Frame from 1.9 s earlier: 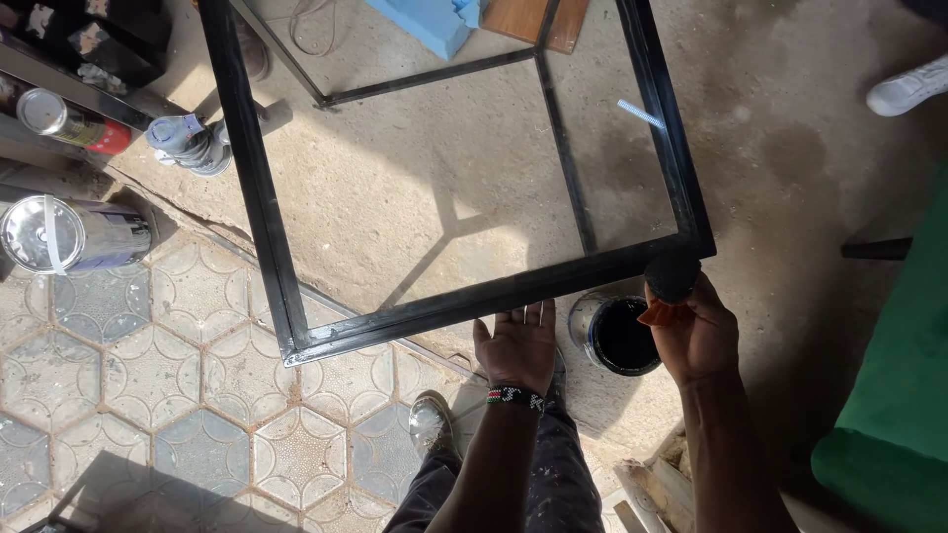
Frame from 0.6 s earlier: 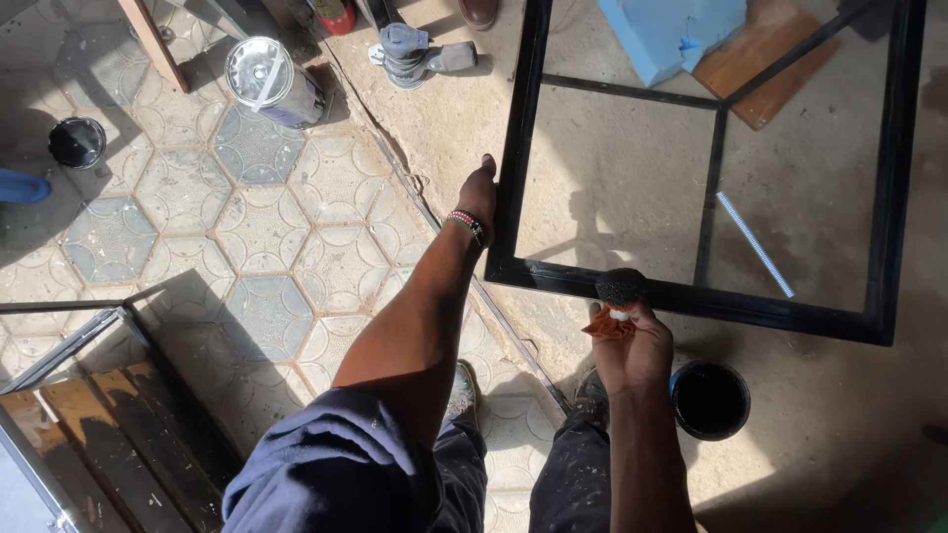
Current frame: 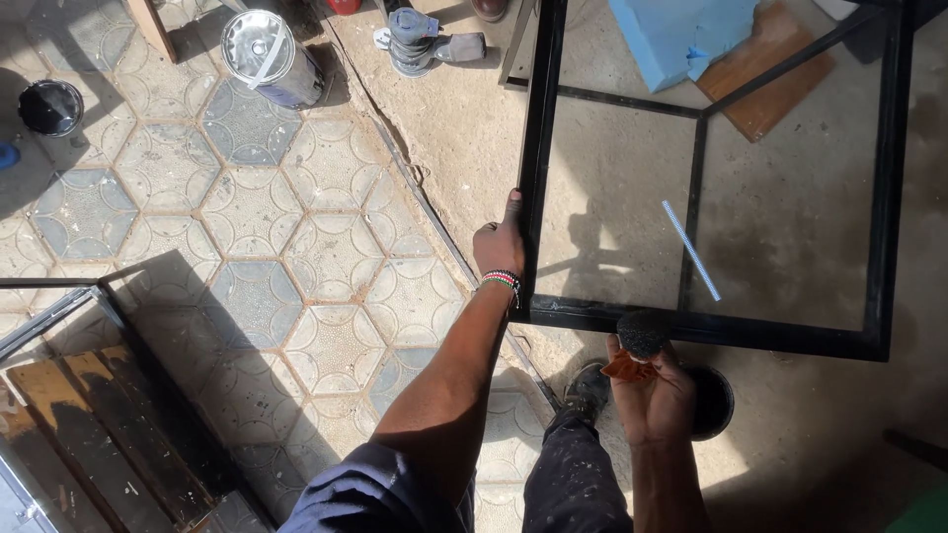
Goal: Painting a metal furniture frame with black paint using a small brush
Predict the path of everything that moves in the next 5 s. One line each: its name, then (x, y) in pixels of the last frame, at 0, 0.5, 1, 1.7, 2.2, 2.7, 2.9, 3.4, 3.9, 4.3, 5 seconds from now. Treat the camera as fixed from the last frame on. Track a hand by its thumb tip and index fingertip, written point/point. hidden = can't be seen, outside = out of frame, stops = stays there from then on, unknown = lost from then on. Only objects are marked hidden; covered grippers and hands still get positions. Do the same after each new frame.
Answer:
black metal table frame with glass top: (714, 166) (620, 145) (567, 114) (585, 154) (621, 139) (630, 158) (641, 177) stops
orange paint sponge with blackened tip: (638, 343) (578, 354) (596, 323) (634, 346) (684, 319) (700, 318) (665, 318) (651, 281) (738, 239) (532, 351) (543, 325)
left hand: (515, 189)/(504, 240) (436, 236)/(433, 288) (410, 249)/(438, 289) (422, 311)/(449, 305) (488, 306)/(540, 313) (496, 299)/(528, 308) (483, 310)/(498, 307) (502, 366)/(506, 355) (477, 342)/(487, 336) (460, 326)/(479, 313) (427, 324)/(455, 308)
right hand: (648, 346)/(648, 328) (596, 353)/(588, 333) (612, 320)/(606, 306) (655, 337)/(648, 324) (705, 309)/(704, 302) (719, 309)/(717, 306) (679, 304)/(672, 300) (646, 286)/(646, 280) (730, 245)/(733, 238) (542, 353)/(539, 344) (546, 316)/(541, 310)

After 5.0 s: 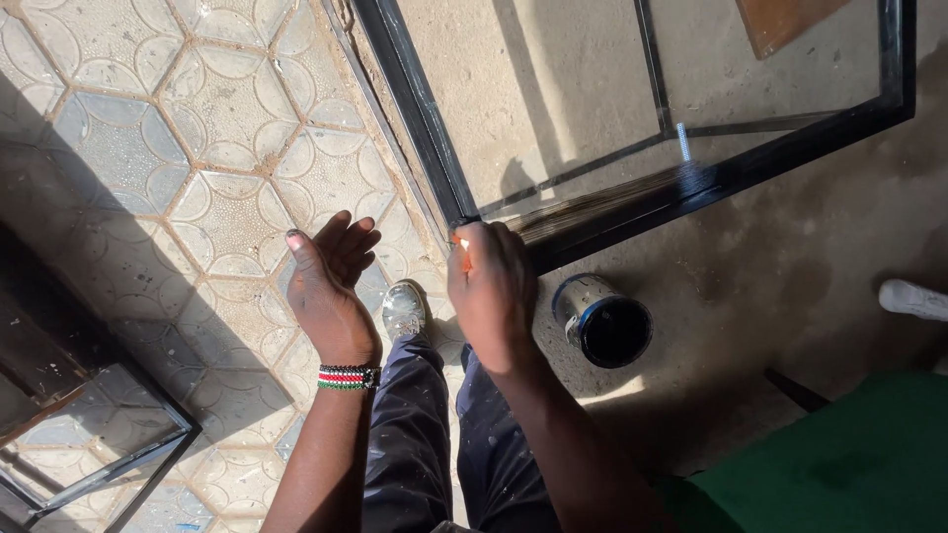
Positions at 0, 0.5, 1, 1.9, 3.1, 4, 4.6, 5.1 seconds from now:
orange paint sponge with blackened tip: (464, 246) (440, 215) (418, 203) (606, 81) (459, 63) (668, 342) (697, 290) (638, 273)
open can of black paint: (604, 323) (604, 323) (604, 323) (604, 323) hidden (598, 325) (647, 271) (655, 271)
left hand: (294, 228)/(349, 208) (338, 237)/(396, 224) (336, 226)/(398, 205) (320, 226)/(394, 191) (411, 261)/(452, 299) (573, 333)/(561, 320) (648, 288)/(633, 262) (676, 296)/(650, 278)
right hand: (470, 236)/(465, 226) (442, 219)/(436, 210) (438, 194)/(438, 185) (603, 80)/(605, 67) (453, 76)/(454, 73) (668, 342)/(662, 341) (709, 290)/(700, 294) (649, 267)/(644, 265)

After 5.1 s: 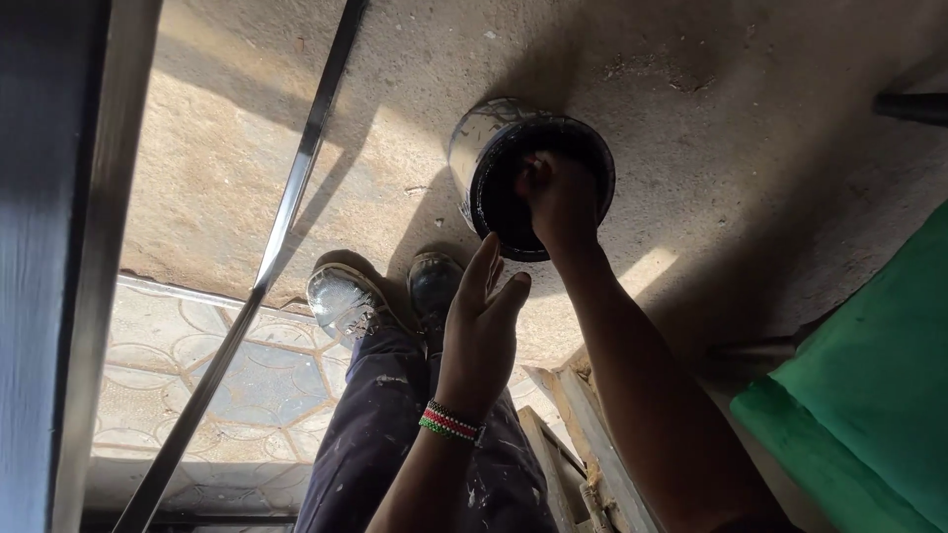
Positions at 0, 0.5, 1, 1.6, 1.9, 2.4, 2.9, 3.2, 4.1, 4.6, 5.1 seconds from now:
orange paint sponge with blackened tip: (530, 172) (530, 176) (530, 181) (533, 167) (535, 161) (511, 187) (512, 188) (513, 183) hidden outside outside
left hand: (531, 274)/(496, 235) (518, 263)/(488, 229) (480, 254)/(466, 235) (493, 252)/(489, 232) (477, 249)/(476, 233) (462, 243)/(464, 232) (448, 242)/(457, 232) (428, 245)/(443, 233) outside unknown
right hand: (536, 155)/(535, 147) (538, 169)/(547, 150) (543, 162)/(553, 173) (528, 167)/(534, 161) (531, 158)/(533, 167) (523, 179)/(531, 184) stops

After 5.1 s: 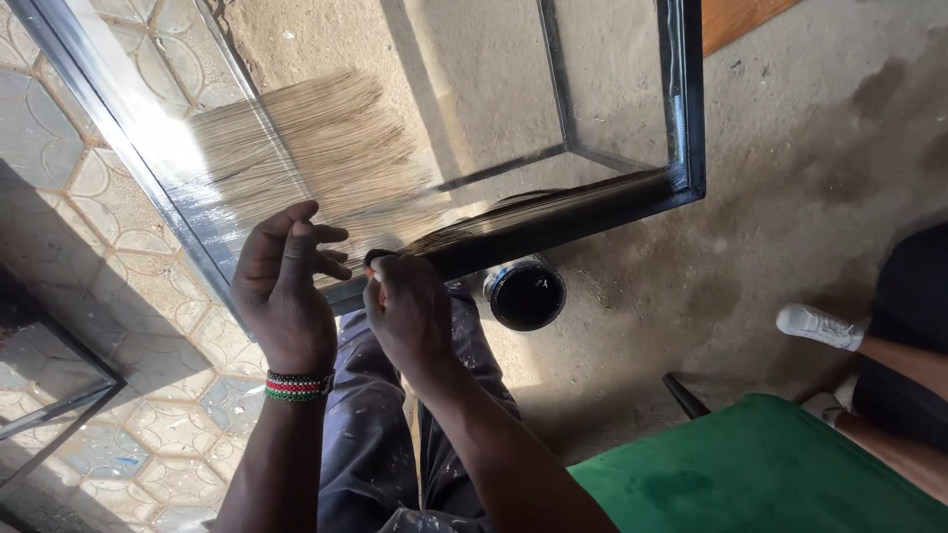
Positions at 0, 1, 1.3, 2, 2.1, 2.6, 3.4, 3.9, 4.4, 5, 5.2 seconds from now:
orange paint sponge with blackened tip: (376, 266) (680, 151) (457, 216) (364, 196) (340, 205) (594, 109) (409, 146) (730, 7) (471, 92) (295, 111) (130, 158)
left hand: (299, 227)/(308, 213) (242, 181)/(271, 173) (243, 176)/(275, 169) (250, 184)/(260, 165) (251, 174)/(265, 155) (251, 165)/(266, 148) (216, 162)/(229, 145) (193, 136)/(210, 122) (167, 137)/(189, 128) outside/(19, 183) outside
right hand: (396, 270)/(393, 266) (663, 150)/(666, 141) (448, 219)/(450, 210) (387, 202)/(382, 193) (363, 209)/(350, 204) (579, 114)/(581, 106) (411, 150)/(406, 145) (716, 5)/outside (483, 85)/(481, 72) (294, 103)/(305, 97) (133, 158)/(133, 151)

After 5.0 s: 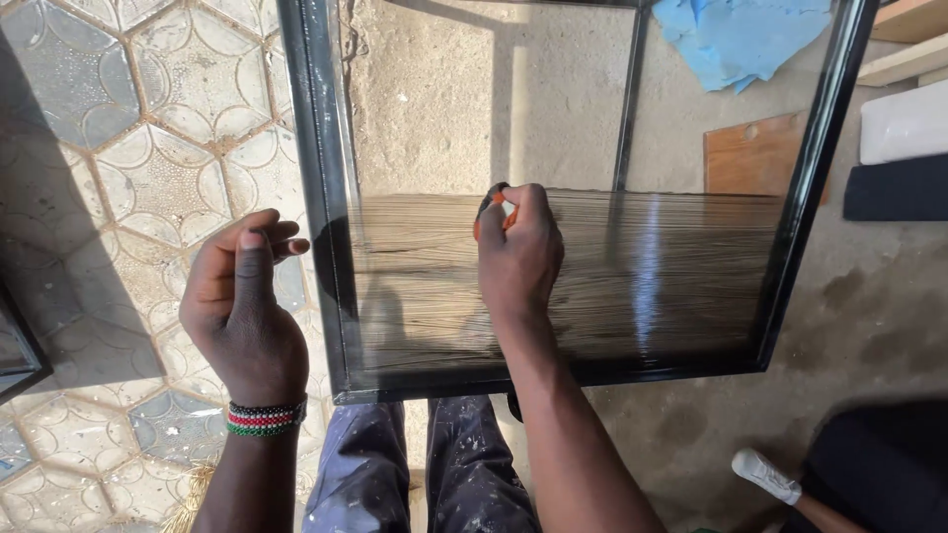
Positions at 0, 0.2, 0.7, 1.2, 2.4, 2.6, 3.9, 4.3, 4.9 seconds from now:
orange paint sponge with blackened tip: (495, 209) (328, 203) (625, 190) (772, 167) (328, 218) (389, 300) (202, 154) (176, 28) outside
left hand: (249, 235)/(271, 221) (156, 226)/(187, 209) (444, 226)/(463, 217) (419, 181)/(440, 178) (187, 317)/(216, 307) (218, 338)/(244, 321) outside/(224, 0) outside outside
right hand: (501, 204)/(505, 200) (330, 204)/(334, 198) (632, 193)/(631, 181) (771, 159)/(776, 153) (321, 221)/(337, 197) (394, 296)/(400, 286) (240, 181)/(245, 172) (224, 42)/(206, 43) outside

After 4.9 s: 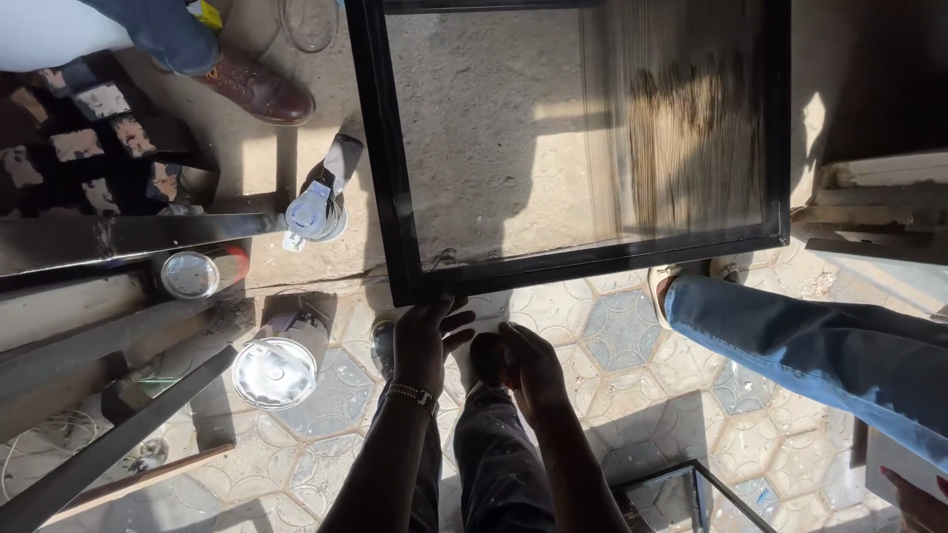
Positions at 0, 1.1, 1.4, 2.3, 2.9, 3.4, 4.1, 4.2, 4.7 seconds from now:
orange paint sponge with blackened tip: (490, 358) (505, 317) (538, 271) (494, 365) (482, 355) (489, 343) (483, 346) (482, 347) (475, 353)
left hand: (457, 289)/(455, 288) (437, 277)/(430, 278) (451, 286)/(432, 308) (446, 321)/(443, 318) (438, 281)/(446, 273) (426, 297)/(440, 286) (438, 281)/(440, 277) (441, 276)/(441, 275) (409, 242)/(406, 242)
right hand: (502, 323)/(504, 345) (521, 297)/(520, 279) (556, 250)/(555, 212) (497, 324)/(486, 319) (491, 317)/(479, 301) (498, 309)/(488, 292) (494, 314)/(485, 296) (493, 314)/(483, 295) (484, 320)/(475, 301)

